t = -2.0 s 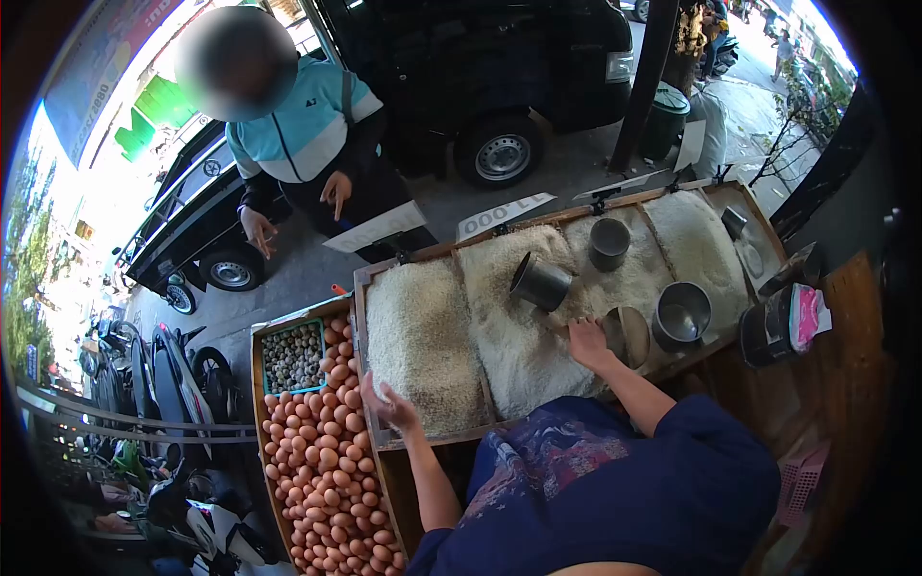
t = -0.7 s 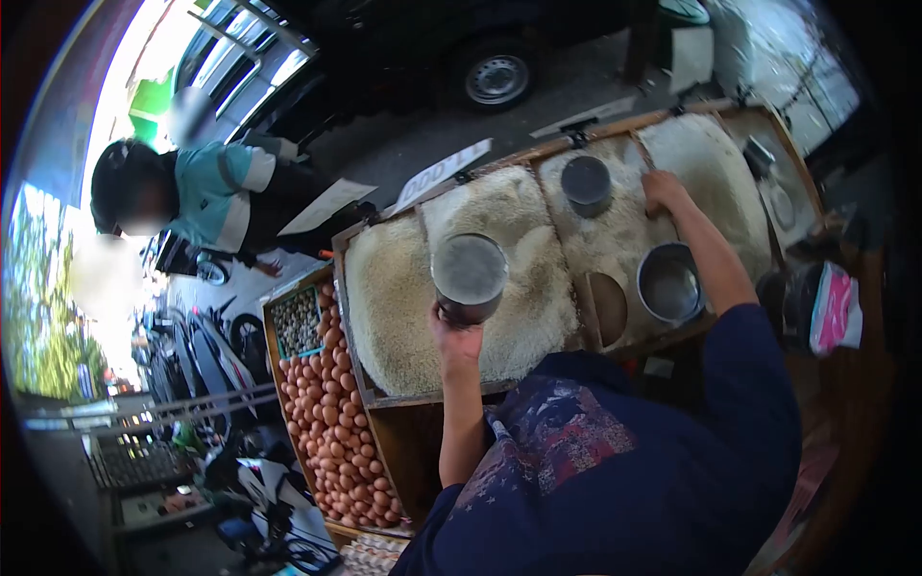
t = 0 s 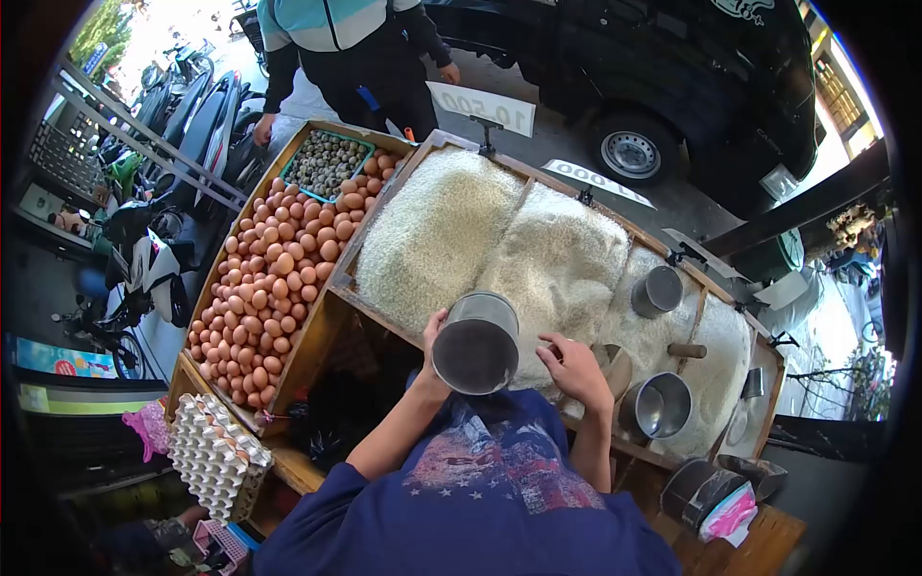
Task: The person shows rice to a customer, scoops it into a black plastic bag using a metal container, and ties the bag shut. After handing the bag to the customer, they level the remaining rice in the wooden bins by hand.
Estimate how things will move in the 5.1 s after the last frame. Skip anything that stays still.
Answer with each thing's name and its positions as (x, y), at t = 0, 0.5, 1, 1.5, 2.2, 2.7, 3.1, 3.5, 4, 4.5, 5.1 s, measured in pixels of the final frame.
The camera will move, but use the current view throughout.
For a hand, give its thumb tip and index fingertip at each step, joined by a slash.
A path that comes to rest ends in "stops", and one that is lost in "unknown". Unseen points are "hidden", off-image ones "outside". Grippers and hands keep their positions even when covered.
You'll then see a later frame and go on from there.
medium metal measuring cup: (477, 344) (437, 341) (415, 311) (371, 297) (310, 320) (317, 326) (358, 276) (569, 350) (682, 368) (676, 347) (652, 324)
left hand: (448, 310)/(486, 311) (411, 285)/(444, 292) (398, 259)/(432, 271) (363, 240)/(383, 254) (314, 241)/(334, 247) (312, 247)/(334, 252) (355, 255)/(378, 267) (496, 349)/(509, 322) (536, 418)/(566, 414) (563, 368)/(583, 341) (562, 350)/(558, 308)
right hand: (541, 351)/(543, 340) (469, 236)/(457, 224) (498, 238)/(500, 245) (449, 278)/(447, 286) (398, 213)/(440, 179) (417, 222)/(432, 211) (388, 269)/(391, 261) (625, 368)/(617, 359) (716, 395)/(714, 393) (704, 356)/(703, 361) (676, 329)/(680, 328)

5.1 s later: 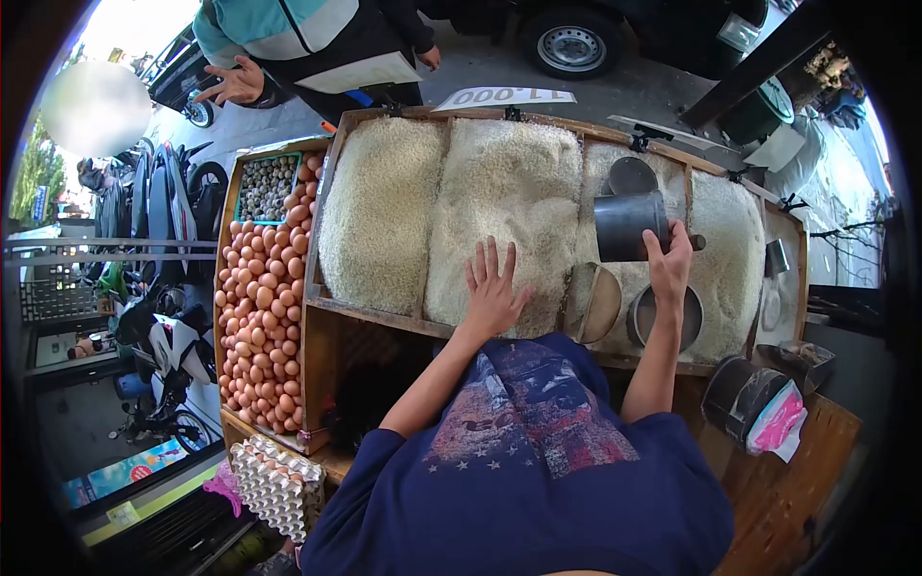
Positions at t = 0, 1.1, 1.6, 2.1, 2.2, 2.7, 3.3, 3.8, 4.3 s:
medium metal measuring cup: (631, 226) (640, 248) (647, 249) stops
left hand: (530, 288)/(509, 245) (564, 233)/(559, 194) (483, 196)/(461, 164) (317, 294)/(294, 306) (315, 300)/(305, 316) stops
right hand: (649, 231)/(655, 228) (642, 227)/(658, 220) (551, 150)/(575, 135) (434, 225)/(409, 212) (413, 229)/(392, 217) (390, 234)/(377, 217) (391, 237)/(373, 215) (389, 211)/(390, 184) (390, 197)/(384, 191)

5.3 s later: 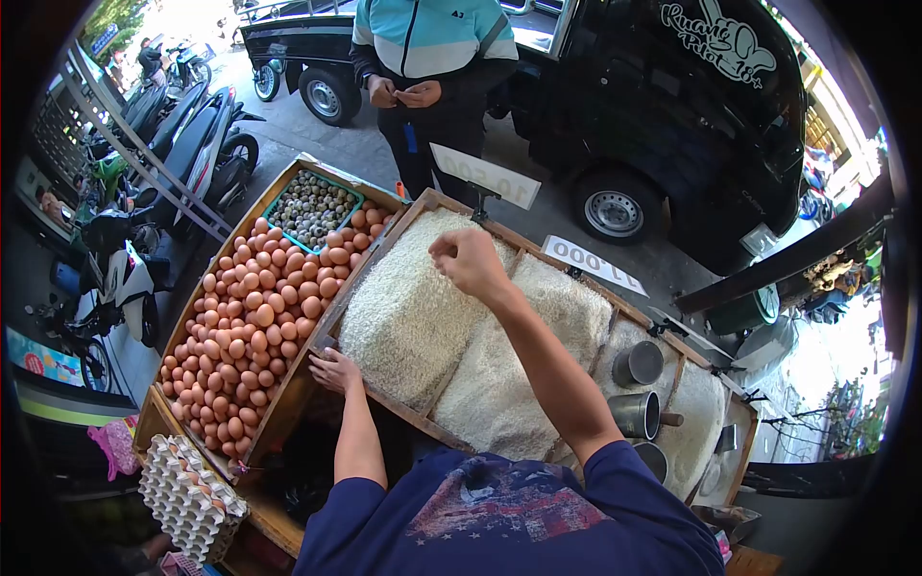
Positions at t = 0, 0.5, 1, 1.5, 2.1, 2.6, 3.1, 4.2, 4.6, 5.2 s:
right hand: (440, 256)/(432, 253) (434, 275)/(421, 269) (441, 293)/(444, 278) (444, 309)/(445, 302) (446, 309)/(437, 289) (444, 327)/(448, 316) (453, 306)/(436, 284) (438, 344)/(432, 330) (421, 431)/(436, 377) (440, 415)/(455, 375)

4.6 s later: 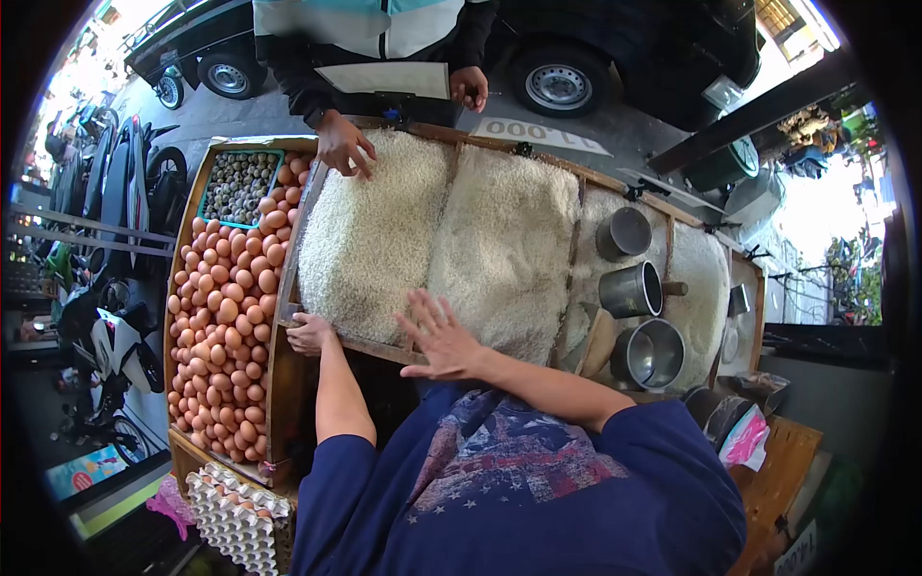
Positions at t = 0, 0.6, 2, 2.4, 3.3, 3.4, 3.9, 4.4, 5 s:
large metal measuring cup: (648, 354) (648, 354) (648, 354) (648, 354) (648, 354) (648, 354) (648, 354) (648, 354) (670, 360)
left hand: (293, 314)/(289, 331) (295, 315)/(290, 332) (294, 316)/(288, 332) (293, 316)/(290, 331) (297, 314)/(290, 329) (297, 315)/(288, 330) (297, 316)/(283, 327) (479, 339)/(476, 321) (643, 316)/(653, 278)
right hand: (403, 371)/(400, 308) (422, 345)/(422, 298) (427, 333)/(430, 287) (425, 292)/(432, 285) (445, 264)/(442, 257) (454, 267)/(453, 261) (464, 342)/(475, 311) (645, 338)/(654, 328) (674, 383)/(683, 356)

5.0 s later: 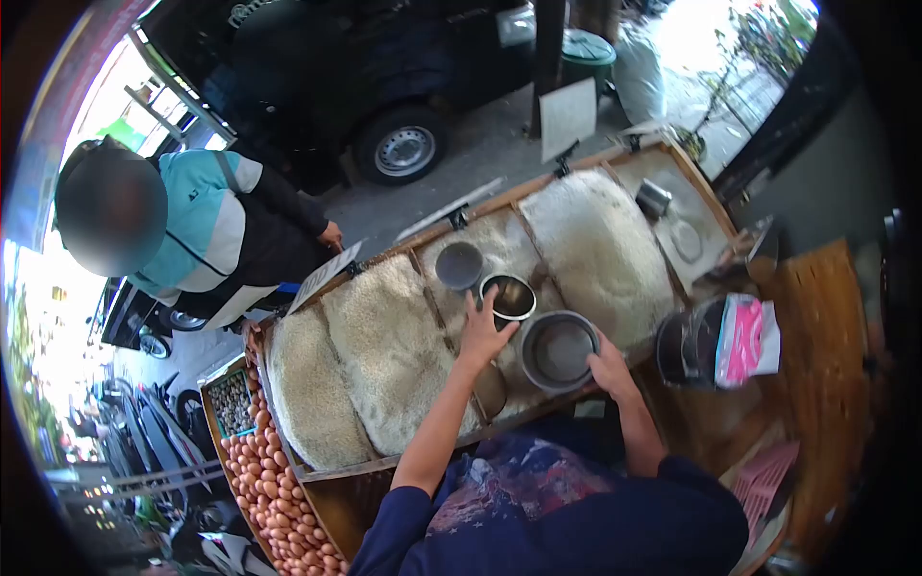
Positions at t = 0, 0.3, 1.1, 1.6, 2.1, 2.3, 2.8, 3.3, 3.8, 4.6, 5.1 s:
medium metal measuring cup: (507, 301) (523, 315) (553, 343) stops
large metal measuring cup: (559, 351) (624, 329) (595, 273) (528, 277) (368, 354) (370, 324) (372, 317) (361, 351) (370, 335) (384, 333) (384, 333)
metal scoop with wooden back: (490, 390) (490, 390) (481, 360) (496, 332) (492, 341) (492, 341) (492, 341) (492, 341) (492, 341) (496, 370) (499, 395)
left hand: (513, 328)/(494, 292) (524, 345)/(507, 332) (488, 359)/(482, 358) (498, 333)/(487, 337) (358, 360)/(367, 352) (334, 342)/(354, 338) (374, 346)/(387, 341) (349, 410)/(333, 395) (368, 377)/(340, 366) (385, 395)/(369, 381) (450, 377)/(440, 353)
right hand: (591, 361)/(591, 327) (655, 339)/(651, 318) (628, 294)/(623, 282) (568, 294)/(563, 276) (392, 397)/(380, 358) (371, 336)/(370, 301) (351, 304)/(364, 291) (378, 370)/(344, 340) (390, 365)/(373, 325) (481, 342)/(492, 301) (510, 399)/(528, 349)

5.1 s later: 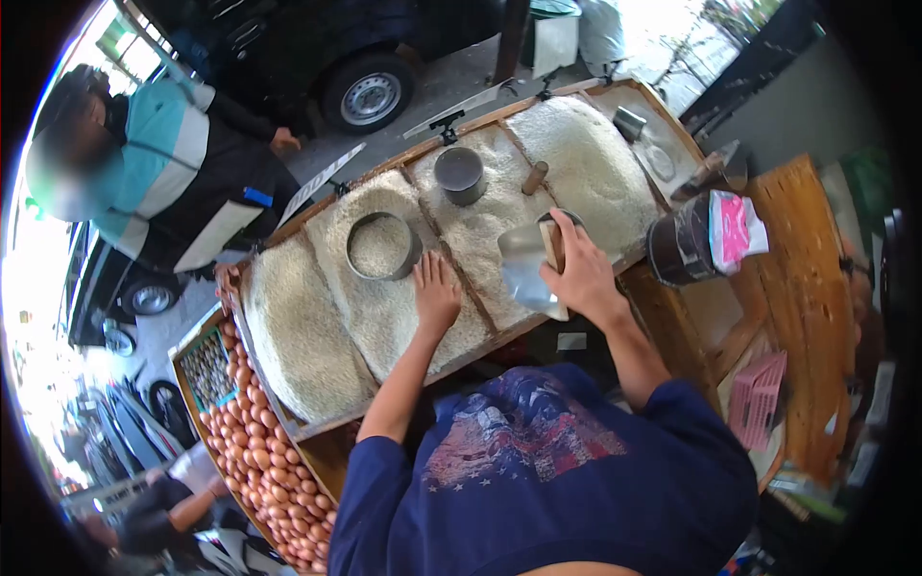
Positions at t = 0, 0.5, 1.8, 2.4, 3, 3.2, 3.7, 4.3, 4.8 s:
metal scoop with wooden back: (532, 266) (450, 313) (419, 257) (416, 232) (493, 271) (476, 259) (479, 267) stops
wooden leveling stick: (534, 179) (534, 179) (534, 179) (534, 179) (534, 179) (534, 179) (534, 179) (580, 146) (344, 235)
left hand: (457, 283)/(444, 258) (431, 338)/(404, 319) (342, 242)/(346, 225) (361, 235)/(358, 210) (403, 282)/(405, 257) (430, 321)/(430, 312) (445, 324)/(429, 303) (459, 355)/(432, 342) (394, 404)/(369, 406)
right hand: (545, 266)/(560, 209) (451, 309)/(460, 277) (438, 248)/(444, 217) (433, 219)/(440, 186) (501, 260)/(514, 220) (474, 271)/(482, 237) (532, 257)/(533, 213) (567, 121)/(584, 81) (362, 240)/(339, 229)

